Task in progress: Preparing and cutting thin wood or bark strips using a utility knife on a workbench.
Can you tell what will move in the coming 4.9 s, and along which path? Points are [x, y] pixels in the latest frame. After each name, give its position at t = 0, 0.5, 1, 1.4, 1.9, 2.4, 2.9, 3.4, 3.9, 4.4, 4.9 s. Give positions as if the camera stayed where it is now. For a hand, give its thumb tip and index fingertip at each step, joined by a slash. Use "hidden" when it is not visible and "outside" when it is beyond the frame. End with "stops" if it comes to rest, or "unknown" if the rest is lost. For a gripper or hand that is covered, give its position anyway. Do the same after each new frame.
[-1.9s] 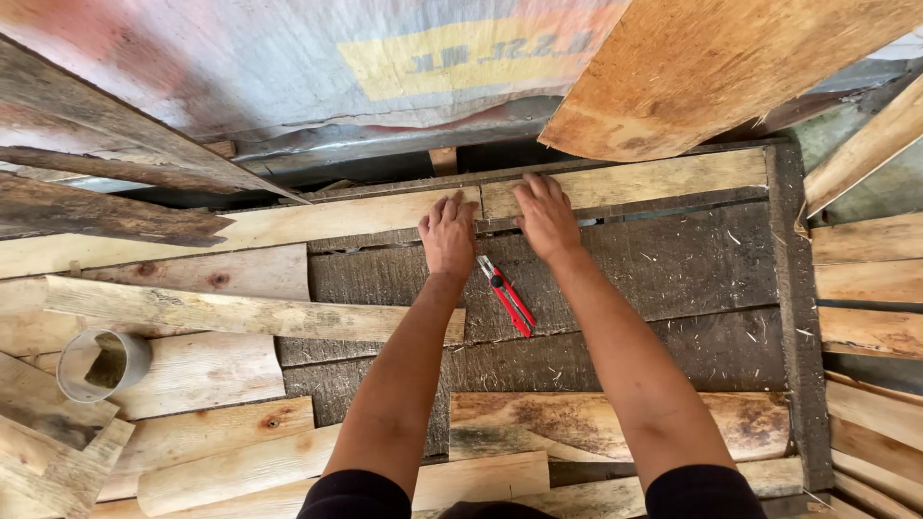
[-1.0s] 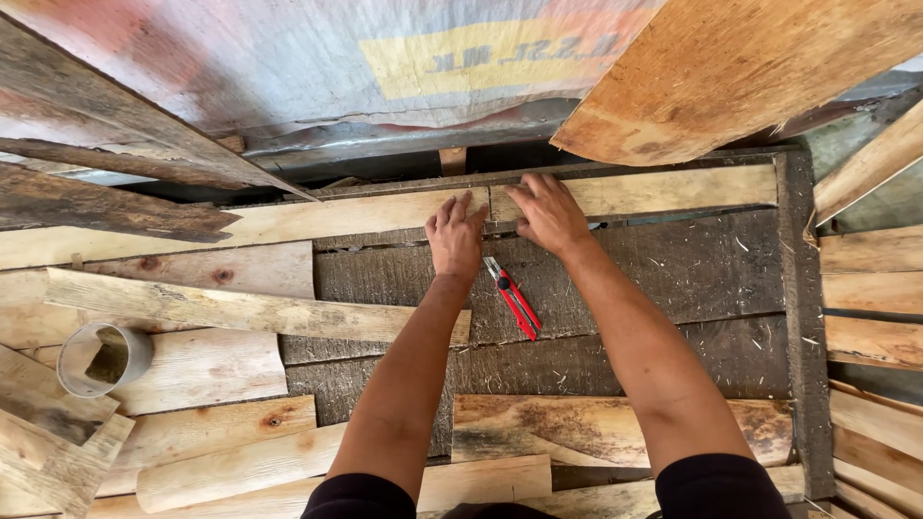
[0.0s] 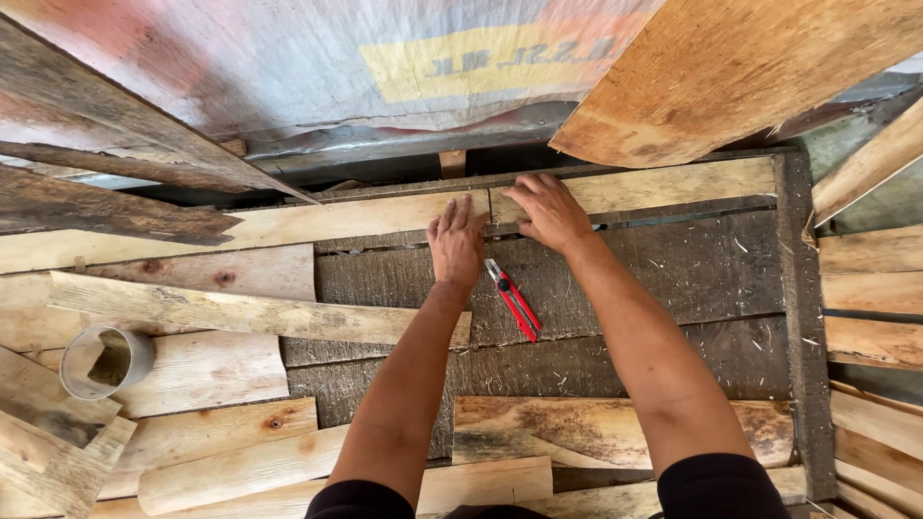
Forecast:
left hand: [472, 234]/[486, 214] [472, 233]/[490, 215] [469, 238]/[495, 212] [470, 236]/[486, 212] [467, 242]/[496, 207] [468, 243]/[497, 208] [482, 240]/[500, 210] [488, 251]/[489, 213] [484, 248]/[487, 216] [483, 276]/[482, 251] [387, 348]/[383, 355]
right hand: [523, 227]/[507, 190] [522, 226]/[504, 193] [524, 225]/[505, 197] [523, 228]/[505, 198] [533, 218]/[501, 198] [519, 226]/[557, 182] [535, 218]/[556, 179] [547, 225]/[558, 189] [556, 226]/[561, 192] [505, 287]/[520, 255] [514, 339]/[516, 324]

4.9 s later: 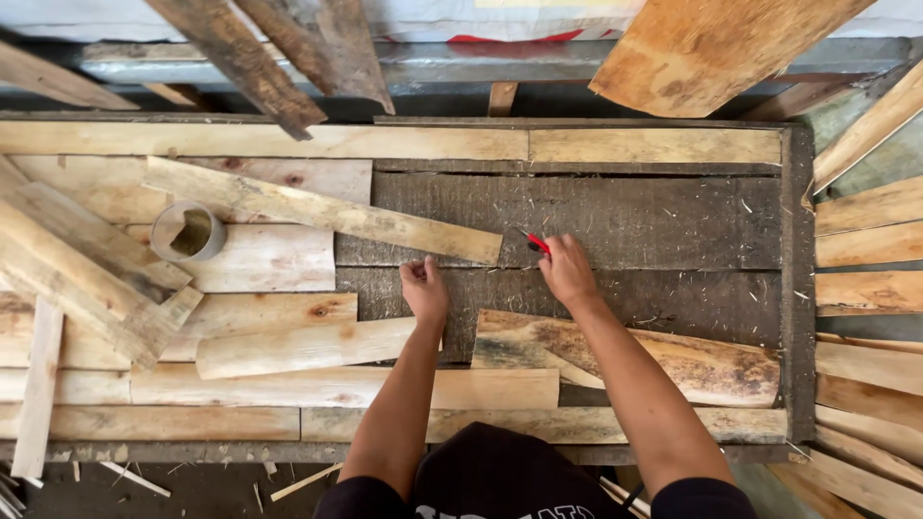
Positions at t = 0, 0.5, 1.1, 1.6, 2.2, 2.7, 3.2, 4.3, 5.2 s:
red utility knife: [539, 245] [581, 284] [562, 324] [586, 345] [727, 360] [725, 341] [662, 344] [631, 295] [680, 296]
long narrow speckled wood strip: [323, 212] [336, 219] [412, 257] [493, 218] [699, 263] [759, 266] [757, 228] stops
wide dark-mottled wood sheet: [635, 359] [635, 359] [635, 359] [635, 359] [635, 359] [652, 369] [643, 364] [539, 299] [526, 286]
left hand: [428, 257]/[422, 265] [423, 255]/[423, 259] [511, 357]/[513, 356] [588, 391]/[587, 376] [603, 373]/[596, 368] [549, 367]/[526, 344] [519, 345]/[508, 336] [385, 301]/[382, 304] [517, 345]/[507, 296]
right hand: [544, 257]/[547, 243] [583, 299]/[583, 296] [537, 339]/[546, 324] [576, 368]/[606, 329] [717, 374]/[761, 361] [734, 352]/[746, 344] [666, 363]/[673, 344] [625, 306]/[638, 289] [679, 307]/[700, 288]

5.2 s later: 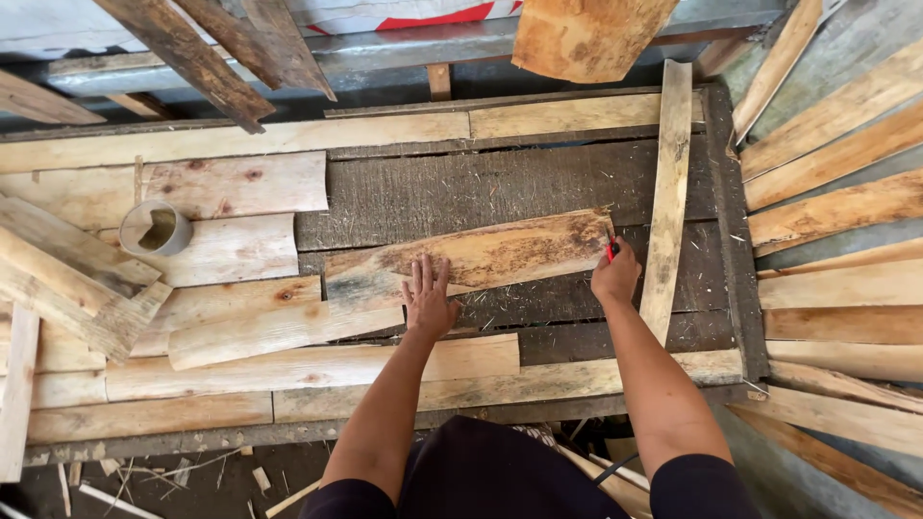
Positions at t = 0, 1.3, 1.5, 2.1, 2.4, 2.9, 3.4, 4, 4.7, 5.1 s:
red utility knife: [611, 251] [476, 222] [472, 223] [486, 175] [489, 149] [480, 132] [478, 134] [487, 155] [483, 173] [480, 174]
wide dark-mottled wood sheet: [472, 258] [472, 255] [472, 253] [475, 205] [474, 182] [468, 165] stops
left hand: [457, 304]/[443, 257] [447, 290]/[434, 255] [449, 288]/[433, 254] [447, 243]/[430, 202] [447, 215]/[430, 172] [444, 198]/[423, 155] [443, 188]/[422, 152] stops
right hand: [605, 255]/[622, 236] [469, 226]/[480, 218] [461, 230]/[480, 220] [471, 179]/[492, 173] [475, 154]/[496, 147] [467, 138]/[488, 129] [469, 140]/[485, 127] [489, 164]/[491, 144] [488, 181]/[483, 150] [481, 181]/[480, 148]

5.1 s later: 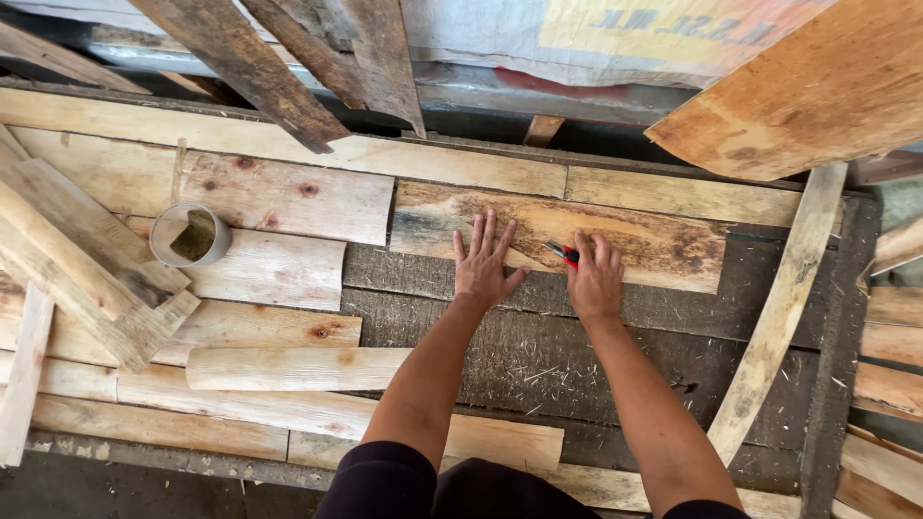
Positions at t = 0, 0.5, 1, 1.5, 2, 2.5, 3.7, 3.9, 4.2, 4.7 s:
red utility knife: [570, 258] [561, 253] [546, 262] [537, 255] [531, 254] [530, 253] [528, 220] [529, 211] [526, 213] [515, 214]
left hand: [531, 269]/[512, 220] [529, 267]/[511, 219] [525, 264]/[510, 217] [521, 262]/[510, 220] [520, 262]/[507, 219] [517, 261]/[504, 218] [516, 264]/[505, 217] [517, 266]/[507, 216] [508, 266]/[497, 217] [481, 261]/[481, 215]
right hand: [569, 265]/[579, 231] [548, 257]/[569, 242] [546, 271]/[554, 257] [545, 271]/[540, 241] [550, 270]/[536, 241] [552, 270]/[535, 240] [524, 227]/[531, 220] [523, 217]/[529, 213] [506, 225]/[525, 219] [487, 236]/[518, 221]

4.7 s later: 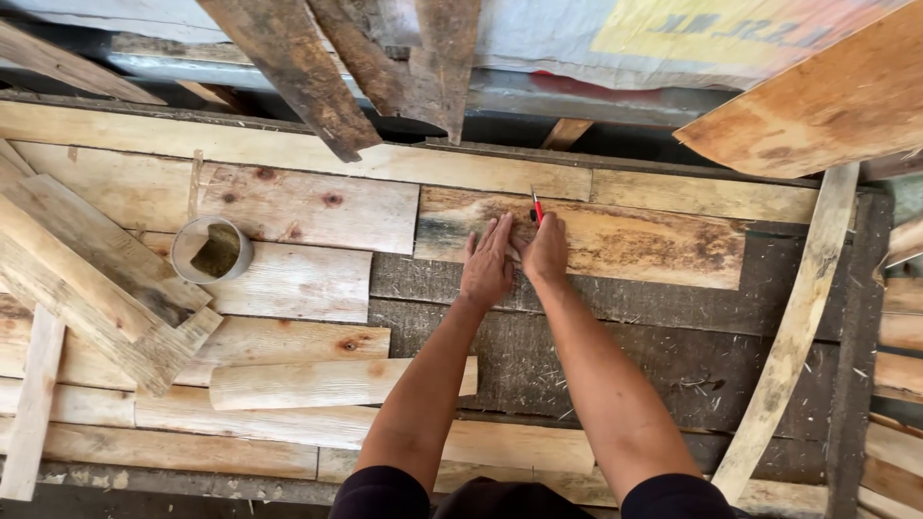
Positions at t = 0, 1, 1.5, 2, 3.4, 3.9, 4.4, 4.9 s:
red utility knife: [538, 213] [535, 213] [531, 210] [481, 209] [433, 196] [431, 196] [434, 198] [455, 223]
left hand: [506, 260]/[506, 215] [437, 236]/[404, 201] [432, 234]/[423, 203] stops
right hand: [510, 236]/[541, 220] [500, 236]/[538, 220] [498, 235]/[536, 218] [479, 221]/[488, 212] [442, 210]/[448, 195] [442, 212]/[443, 188] [439, 212]/[443, 193] [458, 238]/[461, 217]

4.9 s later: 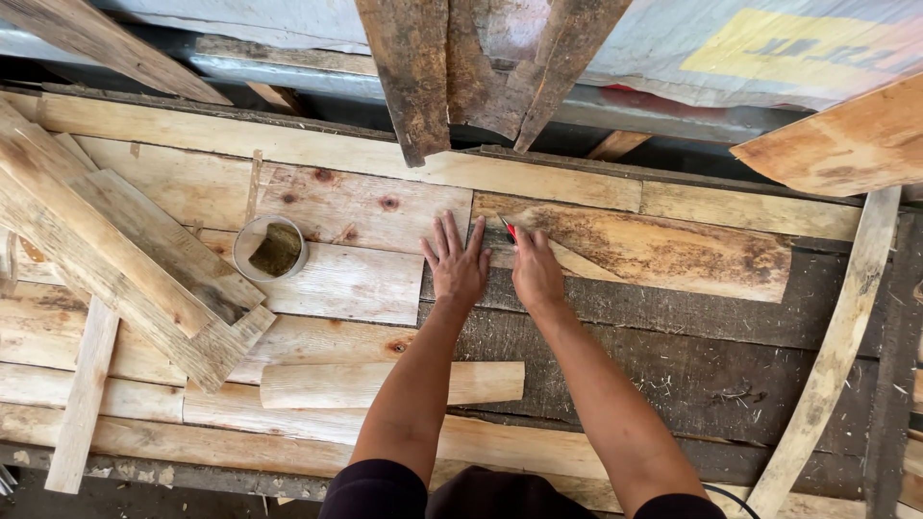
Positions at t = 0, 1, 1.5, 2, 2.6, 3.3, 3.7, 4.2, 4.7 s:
red utility knife: [513, 234] [511, 239] [514, 241] [530, 241] [531, 240] [517, 254] [524, 251] [584, 220] [583, 217]
left hand: [487, 248]/[481, 215] [486, 248]/[478, 215] [487, 249]/[477, 216] [486, 248]/[476, 215] [442, 253]/[456, 230] [467, 251]/[467, 220] [470, 250]/[468, 220] [479, 255]/[467, 221] [477, 253]/[466, 220]
right hand: [517, 249]/[520, 228] [520, 257]/[521, 236] [519, 255]/[522, 234] [522, 257]/[537, 234] [515, 260]/[535, 237] [524, 266]/[526, 235] [529, 264]/[529, 232] [577, 224]/[605, 208] [578, 225]/[607, 206]

